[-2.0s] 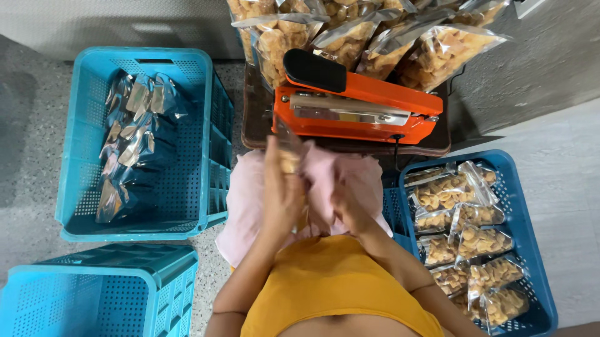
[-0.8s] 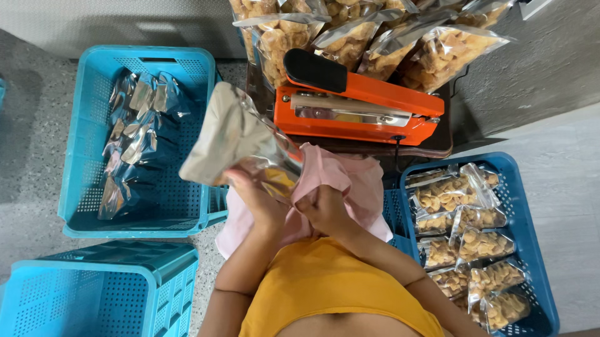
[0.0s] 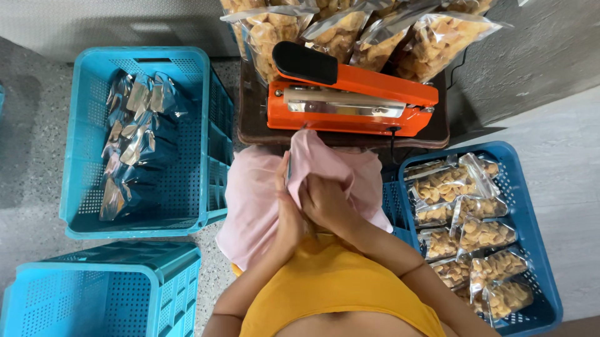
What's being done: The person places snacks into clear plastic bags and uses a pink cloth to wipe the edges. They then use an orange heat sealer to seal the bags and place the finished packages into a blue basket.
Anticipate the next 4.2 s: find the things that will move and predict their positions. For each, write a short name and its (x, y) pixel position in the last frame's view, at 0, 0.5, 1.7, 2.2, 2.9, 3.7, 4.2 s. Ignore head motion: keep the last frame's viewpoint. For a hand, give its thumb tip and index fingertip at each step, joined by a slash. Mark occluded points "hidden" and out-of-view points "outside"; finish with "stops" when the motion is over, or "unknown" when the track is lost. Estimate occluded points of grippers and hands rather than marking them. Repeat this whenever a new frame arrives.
pink cloth: (321, 167) (334, 180) (388, 197) (388, 197) (388, 197) (358, 189) (353, 188)
clear foil-backed snack bag: (289, 168) (295, 163) (547, 121) (473, 60) (480, 52) (469, 57) (469, 57)
left hand: (274, 191)/(282, 154) (287, 210)/(277, 153) (566, 122)/(593, 71) (488, 47)/(494, 27) (487, 76)/(498, 43) (341, 156)/(339, 153) (337, 150)/(332, 144)
right hand: (292, 205)/(296, 175) (300, 217)/(302, 196) (495, 148)/(546, 116) (452, 89)/(479, 56) (451, 107)/(494, 69) (376, 202)/(373, 200) (353, 196)/(350, 178)

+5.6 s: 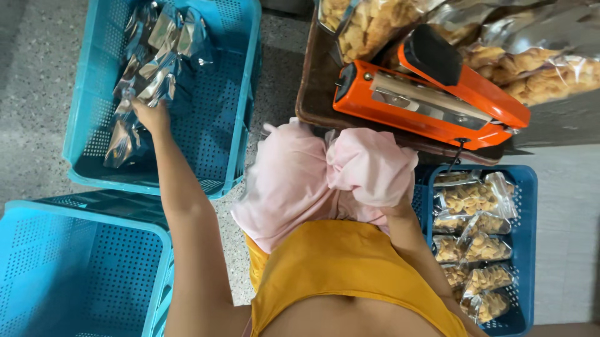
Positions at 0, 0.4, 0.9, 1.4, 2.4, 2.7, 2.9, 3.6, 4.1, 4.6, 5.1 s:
pink cloth: (370, 167) (370, 160) (357, 182) (398, 182) (407, 176) (391, 164) (394, 153) (387, 157) (396, 156) (401, 156) (381, 160)
clear foil-backed snack bag: (159, 88) (164, 94) (235, 150) (361, 205) (354, 199) (348, 203) (347, 207) (354, 208) (354, 204) (357, 202) (356, 212)
left hand: (163, 92)/(122, 81) (176, 108)/(165, 108) (284, 174)/(275, 176) (378, 177)/(370, 145) (366, 149)/(359, 148) (363, 159)/(359, 135) (362, 162)/(368, 149) (361, 158)/(365, 144) (356, 157)/(366, 152) (358, 158)/(369, 150) (357, 176)/(365, 164)
right hand: (355, 167)/(367, 138) (361, 159)/(376, 133) (331, 198)/(332, 173) (385, 188)/(395, 176) (385, 186)/(394, 163) (370, 179)/(378, 155) (370, 164)/(380, 143) (369, 185)/(372, 146) (374, 187)/(386, 148) (384, 177)/(391, 153) (372, 176)/(371, 153)

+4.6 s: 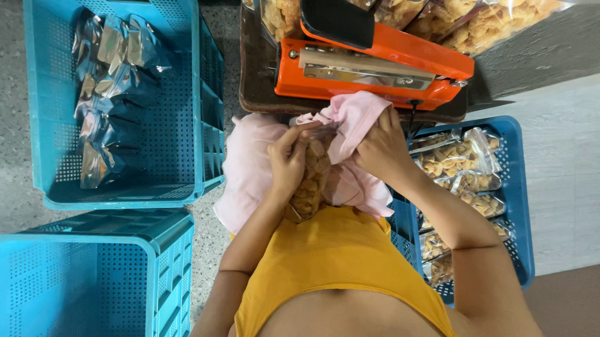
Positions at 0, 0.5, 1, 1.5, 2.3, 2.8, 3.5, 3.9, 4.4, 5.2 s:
pink cloth: (354, 122) (331, 128) (347, 129) (359, 137) (336, 148) (334, 154) (340, 164) (339, 144) (330, 142) (360, 169)
clear foil-backed snack bag: (309, 176) (312, 186) (317, 178) (319, 172) (298, 123) (290, 134) (285, 142) (314, 155) (307, 144) (420, 158)
left hand: (307, 131)/(317, 121) (312, 150)/(316, 137) (305, 151)/(313, 135) (294, 123)/(286, 110) (316, 178)/(306, 127) (319, 183)/(304, 140) (243, 133)/(233, 103) (300, 203)/(291, 138) (304, 185)/(290, 124) (404, 191)/(417, 130)
right hand: (344, 146)/(345, 121) (329, 147)/(321, 125) (331, 154)/(338, 134) (355, 143)/(357, 123) (309, 159)/(305, 148) (300, 169)/(297, 155) (321, 182)/(317, 166) (316, 165)/(314, 148) (311, 171)/(311, 152) (420, 208)/(422, 177)

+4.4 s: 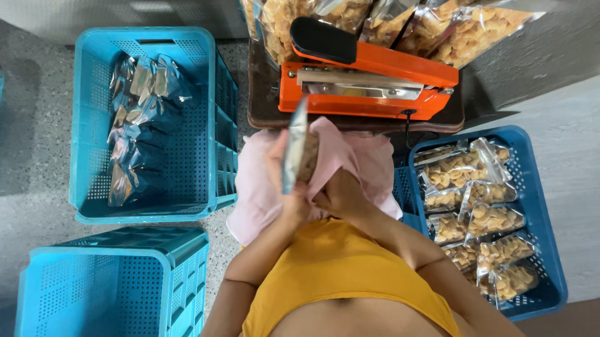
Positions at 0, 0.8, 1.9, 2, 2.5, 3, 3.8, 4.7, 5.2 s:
pink cloth: (334, 157) (365, 183) stops
clear foil-backed snack bag: (478, 36) (478, 36) (478, 36) (478, 36) (478, 36) outside outside (467, 6) (467, 6)
clear foil-backed snack bag: (300, 150) (398, 153) (519, 44) (518, 39) (547, 21) (548, 13) outside (560, 64) (405, 161)
left hand: (297, 185)/(286, 134) (384, 183)/(395, 129) (514, 12)/outside (512, 10)/outside (519, 11)/outside (522, 15)/outside (506, 6)/outside (557, 35)/(588, 6) (404, 53)/(388, 35)
right hand: (309, 178)/(309, 161) (415, 211)/(416, 181) (471, 76)/(513, 29) (470, 73)/(512, 23) (572, 21)/(550, 1) (504, 18)/outside outside (502, 90)/(533, 63) (435, 165)/(411, 148)

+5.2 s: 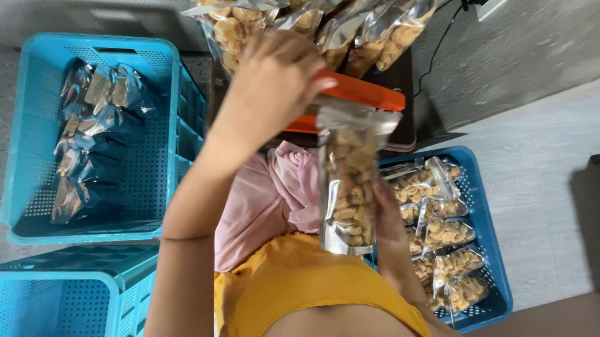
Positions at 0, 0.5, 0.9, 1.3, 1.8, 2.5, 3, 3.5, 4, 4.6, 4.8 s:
clear foil-backed snack bag: (350, 180) (318, 168) (317, 169) (313, 167) (316, 166) (323, 167) (319, 167) (320, 166) (322, 167) (313, 164) (319, 165)
left hand: (331, 85)/(316, 68) (282, 83)/(277, 53) (275, 97)/(273, 64) (270, 74)/(273, 67) (249, 68)/(254, 61) (245, 72)/(254, 68) stops
right hand: (374, 184)/(355, 167) (339, 161)/(322, 148) (339, 161)/(321, 148) (335, 153)/(316, 141) (339, 152)/(322, 141) (345, 155)/(330, 146) (343, 154)/(326, 143) (342, 154)/(325, 144) (344, 154)/(328, 145) (331, 152)/(304, 136) (340, 150)/(322, 141)

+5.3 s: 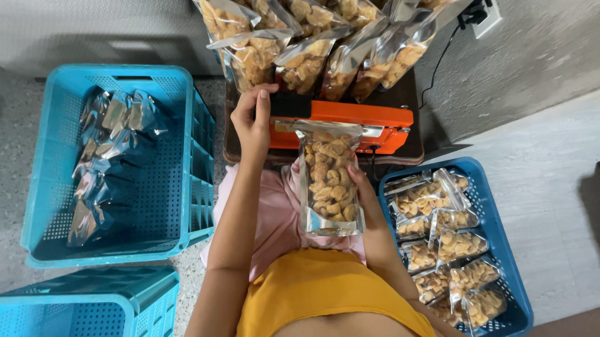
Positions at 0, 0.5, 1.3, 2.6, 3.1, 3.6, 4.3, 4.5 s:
clear foil-backed snack bag: (330, 178) (328, 179) (330, 178) (437, 226) (437, 231) (435, 223) (443, 226) (443, 226)
clear foil-backed snack bag: (304, 64) (304, 64) (304, 64) (304, 64) (308, 67) (374, 166) (336, 185) (334, 181)
orange heat sealer: (332, 122) (332, 122) (333, 125) (327, 147) (334, 149) (334, 149) (340, 132) (335, 129)
left hand: (263, 92)/(272, 88) (264, 92)/(273, 89) (269, 92)/(276, 90) (261, 94)/(261, 75) (263, 62)/(276, 58) (335, 140)/(339, 130) (320, 112)/(319, 99) (296, 90)/(295, 83)
right hand: (351, 165)/(335, 155) (348, 171)/(330, 162) (346, 176)/(328, 166) (440, 232)/(454, 234) (431, 237)/(451, 243) (431, 228)/(456, 235) (363, 221)/(368, 179) (351, 215)/(359, 177)

